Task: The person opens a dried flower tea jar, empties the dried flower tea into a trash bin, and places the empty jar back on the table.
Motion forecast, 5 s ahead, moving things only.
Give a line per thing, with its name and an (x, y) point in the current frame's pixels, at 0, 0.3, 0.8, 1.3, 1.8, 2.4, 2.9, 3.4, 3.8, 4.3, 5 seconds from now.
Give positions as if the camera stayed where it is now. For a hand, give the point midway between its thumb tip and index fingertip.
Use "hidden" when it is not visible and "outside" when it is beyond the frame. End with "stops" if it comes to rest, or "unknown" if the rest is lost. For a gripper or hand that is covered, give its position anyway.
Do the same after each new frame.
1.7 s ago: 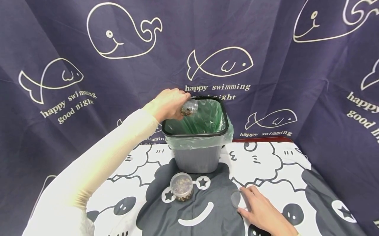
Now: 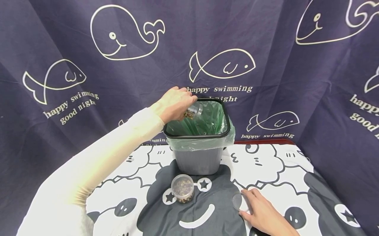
narrow clear plastic jar: (189, 110) (190, 110) (190, 111) (192, 110) (194, 112) (193, 115) (193, 110) (193, 108) (194, 109) (198, 106) (197, 104)
left hand: (188, 109) (188, 107) (190, 105) (194, 103) (200, 106) (197, 108) (196, 104) (194, 100) stops
right hand: (244, 203) (245, 203) (245, 203) (245, 202) (245, 203) (246, 202) (247, 202) (252, 168) (228, 118) (199, 102) (195, 101)

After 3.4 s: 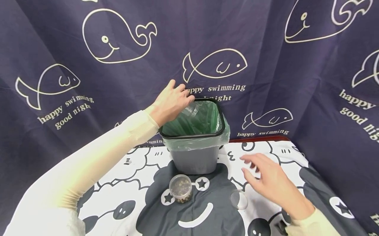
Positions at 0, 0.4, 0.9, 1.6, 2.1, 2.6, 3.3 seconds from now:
narrow clear plastic jar: (187, 108) (188, 109) (192, 106) (191, 104) (192, 104) (192, 102) (199, 100)
left hand: (188, 101) (188, 102) (190, 103) (190, 102) (189, 104) (188, 104) (176, 98)
right hand: (246, 165) (220, 117) (193, 102) (188, 101) (193, 107) (193, 103) (200, 93)

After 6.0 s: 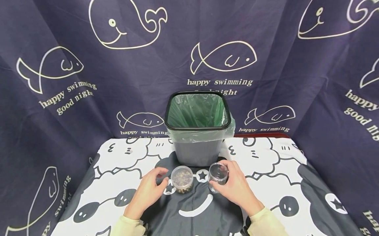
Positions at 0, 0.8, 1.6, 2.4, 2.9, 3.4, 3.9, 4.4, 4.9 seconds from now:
wide clear plastic jar: (182, 181) (182, 181) (182, 181) (176, 182) (175, 182) (176, 181) (168, 173) (176, 169) (182, 173)
wide translucent screw lid: (182, 176) (182, 176) (182, 176) (177, 175) (177, 174) (177, 174) (175, 165) (186, 161) (190, 165)
left hand: (171, 176) (169, 176) (171, 175) (182, 184) (181, 184) (181, 183) (176, 172) (185, 169) (190, 171)
right hand: (219, 174) (220, 176) (219, 161) (179, 170) (180, 175) (180, 175) (177, 163) (184, 158) (188, 162)

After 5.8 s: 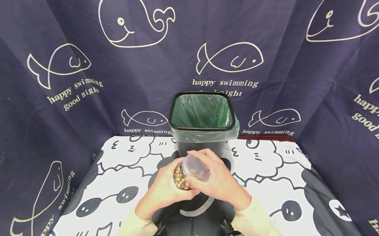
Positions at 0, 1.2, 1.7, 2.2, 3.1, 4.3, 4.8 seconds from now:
left hand: (198, 177) (196, 171) (195, 173) (193, 171) (192, 175) (189, 177) (186, 175)

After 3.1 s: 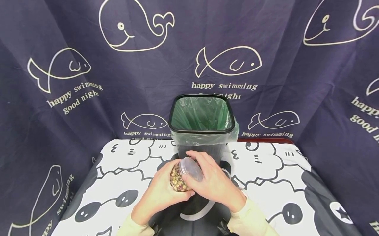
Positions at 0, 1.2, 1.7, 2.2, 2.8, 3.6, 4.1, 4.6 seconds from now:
wide clear plastic jar: (182, 178) (178, 179) (178, 179) (177, 180) (174, 179) (166, 172) (161, 168) (161, 167)
wide translucent screw lid: (191, 170) (189, 172) (188, 170) (188, 172) (190, 171) (194, 166) (191, 172) (187, 182)
left hand: (192, 178) (189, 180) (186, 178) (187, 180) (184, 181) (174, 173) (169, 168) (168, 166)
right hand: (188, 167) (184, 170) (184, 167) (184, 170) (185, 169) (194, 164) (190, 171) (186, 181)

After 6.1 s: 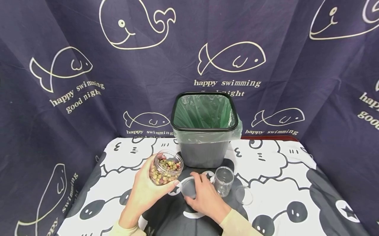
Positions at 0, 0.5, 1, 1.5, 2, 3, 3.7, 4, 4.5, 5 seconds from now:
wide clear plastic jar: (166, 168) (167, 169) (168, 167) (168, 155) (167, 127) (173, 91) (181, 94) (184, 95) stops
left hand: (173, 168) (175, 169) (175, 167) (176, 155) (175, 129) (179, 94) (186, 97) (190, 98) stops
right hand: (192, 186) (193, 189) (194, 190) (196, 190) stops

